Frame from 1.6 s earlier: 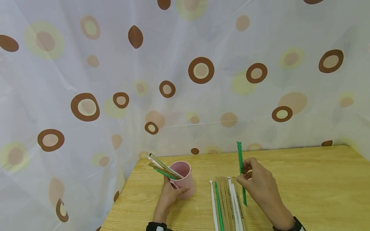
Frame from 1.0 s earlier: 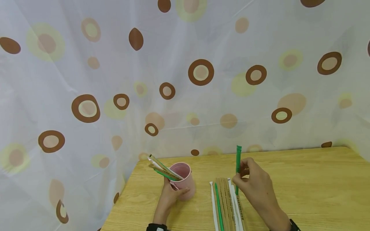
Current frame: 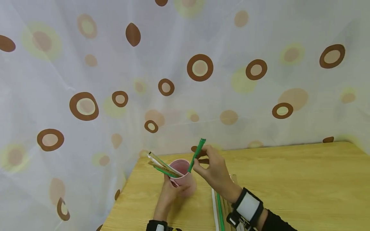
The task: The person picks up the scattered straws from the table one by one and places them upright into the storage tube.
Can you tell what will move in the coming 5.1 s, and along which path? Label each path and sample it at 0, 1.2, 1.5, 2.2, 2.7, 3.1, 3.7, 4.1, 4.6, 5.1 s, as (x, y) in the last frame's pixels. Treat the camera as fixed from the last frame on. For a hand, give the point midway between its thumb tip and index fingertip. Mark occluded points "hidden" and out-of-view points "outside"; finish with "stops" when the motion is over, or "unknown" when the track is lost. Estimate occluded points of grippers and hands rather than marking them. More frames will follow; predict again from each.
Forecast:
green wrapped straw: (196, 156) (173, 156) hidden hidden hidden hidden hidden hidden hidden hidden
right hand: (200, 156) (180, 157) (178, 161) (196, 153) (236, 177) unknown

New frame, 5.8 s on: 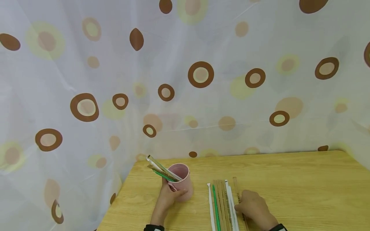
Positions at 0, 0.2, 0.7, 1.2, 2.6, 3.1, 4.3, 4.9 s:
brown paper-wrapped straw: (241, 205) (240, 202) (241, 193) (241, 180) (220, 173) (182, 159) (167, 173) (166, 175)
right hand: (243, 204) (243, 202) (241, 188) (241, 174) (220, 170) (186, 159) (177, 172) (179, 170)

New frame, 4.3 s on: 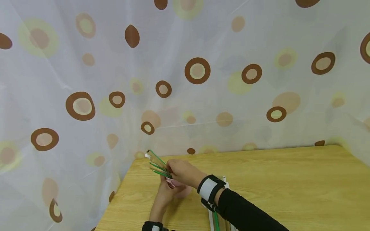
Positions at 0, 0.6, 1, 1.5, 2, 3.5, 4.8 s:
white wrapped straw: (232, 208) (232, 208) (232, 208) (232, 208) (232, 208) (235, 201) (233, 171)
right hand: (175, 169) (178, 167) (196, 168) unknown

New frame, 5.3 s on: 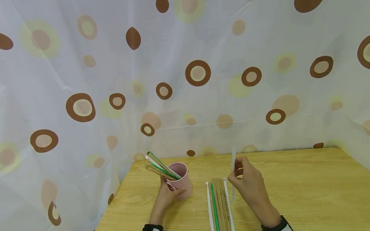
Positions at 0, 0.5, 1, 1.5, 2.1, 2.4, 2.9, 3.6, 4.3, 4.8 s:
white wrapped straw: (234, 175) (221, 172) (185, 160) (168, 171) (165, 175) stops
right hand: (235, 167) (222, 166) (190, 154) (173, 168) (171, 176) (172, 177) (178, 172) (225, 189) (234, 199) (233, 202)

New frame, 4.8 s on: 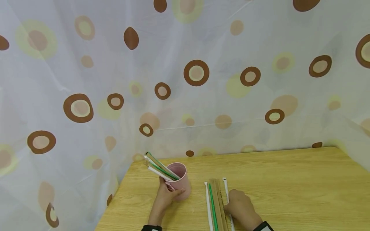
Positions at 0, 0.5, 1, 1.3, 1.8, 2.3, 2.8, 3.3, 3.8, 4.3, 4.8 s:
white printed wrapped straw: (229, 206) (228, 202) (227, 194) (227, 188) (225, 175) (225, 173) (223, 174) (218, 175) (195, 171) (175, 162) (169, 168)
right hand: (232, 203) (231, 201) (229, 190) (228, 183) (228, 173) (227, 172) (226, 172) (220, 174) (198, 171) (180, 163) (173, 164)

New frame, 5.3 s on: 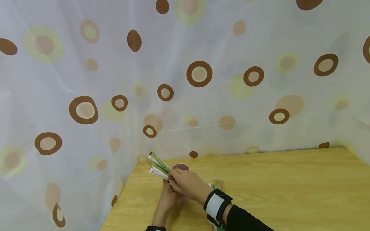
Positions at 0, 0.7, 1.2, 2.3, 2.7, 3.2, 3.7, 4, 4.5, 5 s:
brown paper-wrapped straw: (225, 209) (225, 209) (225, 209) (228, 206) (229, 202) (228, 193) (227, 174) (228, 172) (227, 172) (212, 169)
right hand: (174, 178) (195, 172) (228, 193) (231, 202) (233, 198) (229, 182) (230, 169) (231, 168) (230, 168) (216, 166)

